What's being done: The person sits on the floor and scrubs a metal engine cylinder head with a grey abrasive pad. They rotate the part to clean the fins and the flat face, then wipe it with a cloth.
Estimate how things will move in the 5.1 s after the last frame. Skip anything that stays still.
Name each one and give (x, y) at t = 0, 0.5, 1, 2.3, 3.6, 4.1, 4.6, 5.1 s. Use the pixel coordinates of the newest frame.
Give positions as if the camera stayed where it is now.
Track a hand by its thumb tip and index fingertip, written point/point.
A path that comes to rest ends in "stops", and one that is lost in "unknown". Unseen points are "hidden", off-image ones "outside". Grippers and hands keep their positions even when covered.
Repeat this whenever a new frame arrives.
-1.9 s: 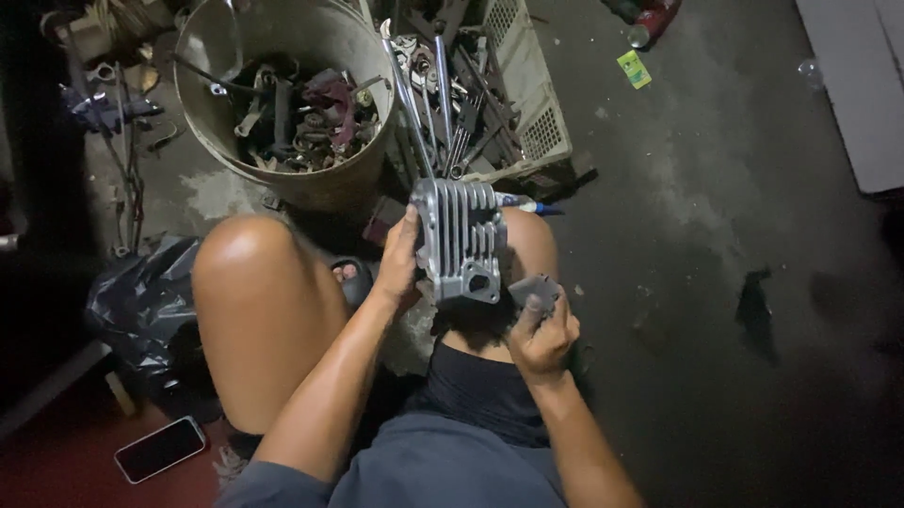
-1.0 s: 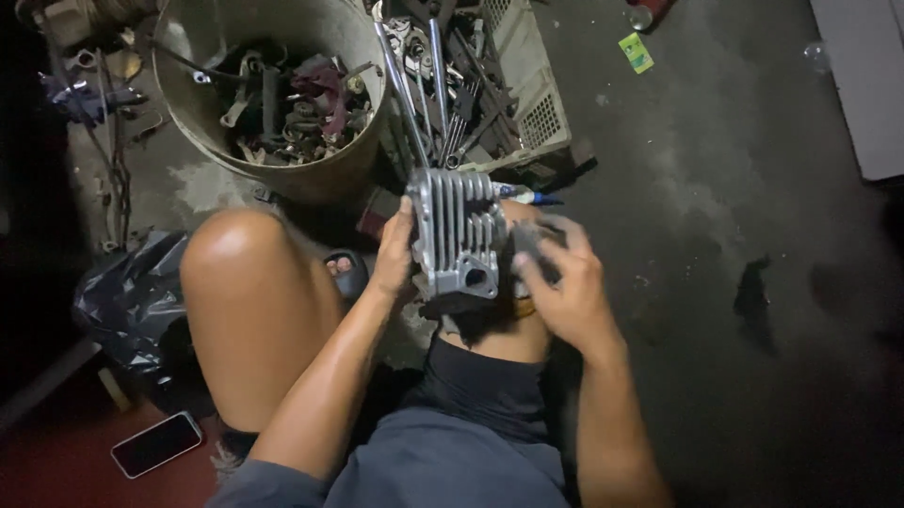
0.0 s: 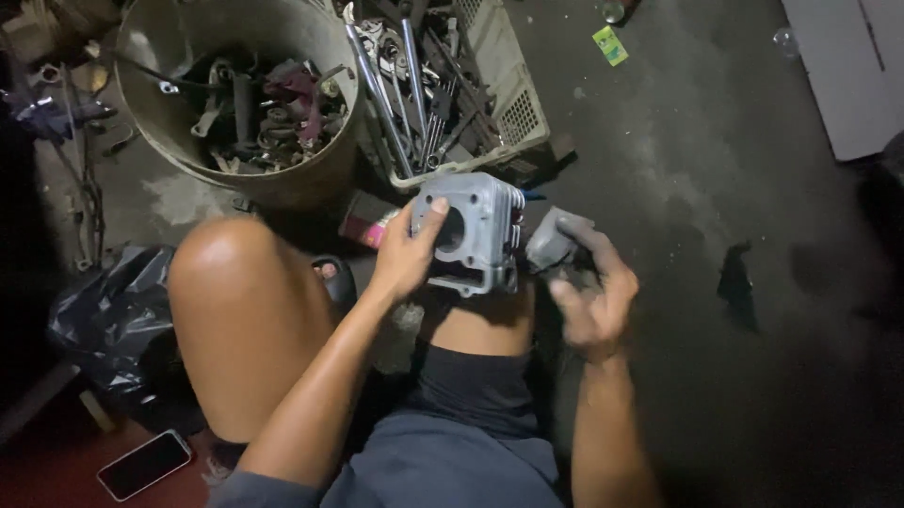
grey abrasive pad: (555, 240) (532, 254) stops
left hand: (444, 204)/(443, 204) (486, 255)/(443, 165) (492, 275)/(438, 175) (496, 269)/(446, 180) (494, 265)/(444, 175) (495, 265)/(444, 172) (492, 267)/(442, 177) (491, 267)/(442, 180)
right hand: (556, 272)/(559, 228) (527, 252)/(540, 239) (521, 245)/(535, 275) (528, 246)/(534, 283) (518, 252)/(529, 288) (514, 258)/(529, 293) stops

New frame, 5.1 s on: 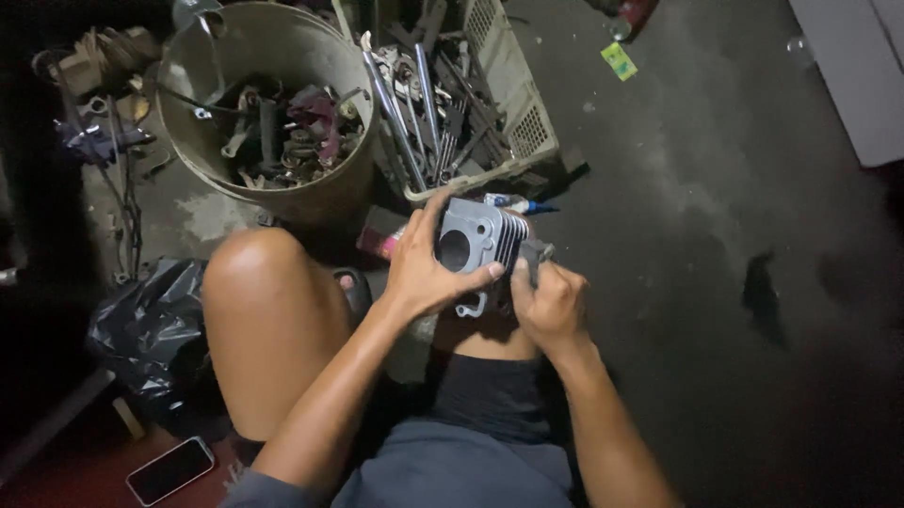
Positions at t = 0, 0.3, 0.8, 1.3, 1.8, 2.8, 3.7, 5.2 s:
grey abrasive pad: (534, 258) (535, 260) (532, 264) (529, 252) (534, 244) (537, 227) (539, 234) (543, 266)
left hand: (497, 271)/(449, 190) (498, 273)/(453, 190) (495, 272)/(450, 190) (490, 270)/(447, 193) (493, 275)/(451, 193) (493, 286)/(456, 190) (494, 304)/(468, 197) (489, 309)/(476, 205)
right hand: (521, 261)/(534, 299) (523, 257)/(534, 295) (514, 260)/(531, 299) (528, 247)/(532, 287) (533, 240)/(536, 283) (537, 227)/(549, 270) (538, 230)/(551, 268) (538, 259)/(562, 299)

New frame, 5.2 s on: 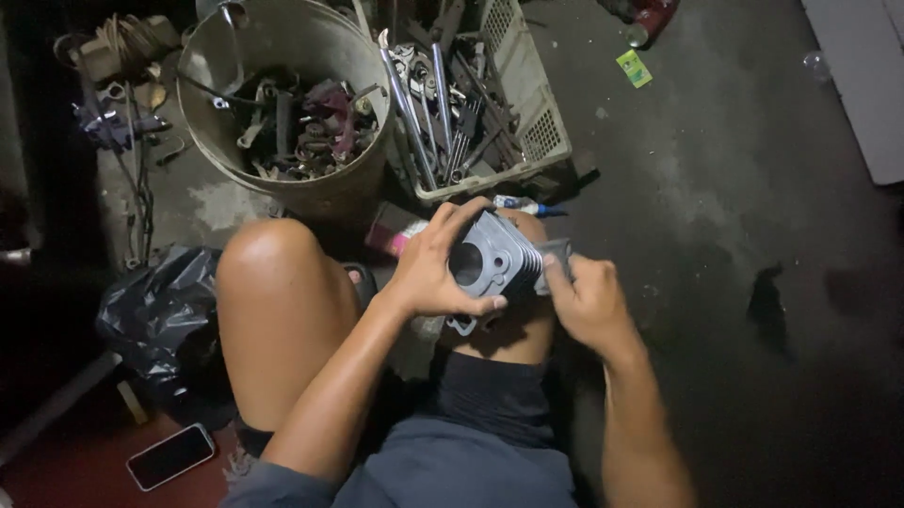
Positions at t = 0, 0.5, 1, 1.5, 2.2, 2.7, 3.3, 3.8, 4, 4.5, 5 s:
finned metal engine cylinder head: (494, 265) (490, 262) (479, 257) (465, 245) (477, 247) (481, 241) (478, 245) (482, 241) stops
grey abrasive pad: (552, 264) (549, 268) (605, 214) (590, 245) (533, 259) (531, 248) (528, 263) (532, 246) (532, 258) (531, 254) (535, 249)
left hand: (497, 305)/(488, 201) (498, 301)/(483, 199) (471, 286)/(456, 186) (437, 243)/(440, 174) (492, 265)/(447, 185) (498, 262)/(449, 183) (495, 256)/(449, 185) (498, 257)/(451, 179) stops
right hand: (548, 257)/(571, 298) (549, 257)/(565, 298) (610, 203)/(600, 248) (566, 238)/(580, 242) (530, 243)/(547, 277) (525, 235)/(534, 272) (518, 251)/(533, 283) (524, 237)/(537, 272) (522, 245)/(538, 280) (528, 243)/(540, 280) (534, 243)/(543, 280)

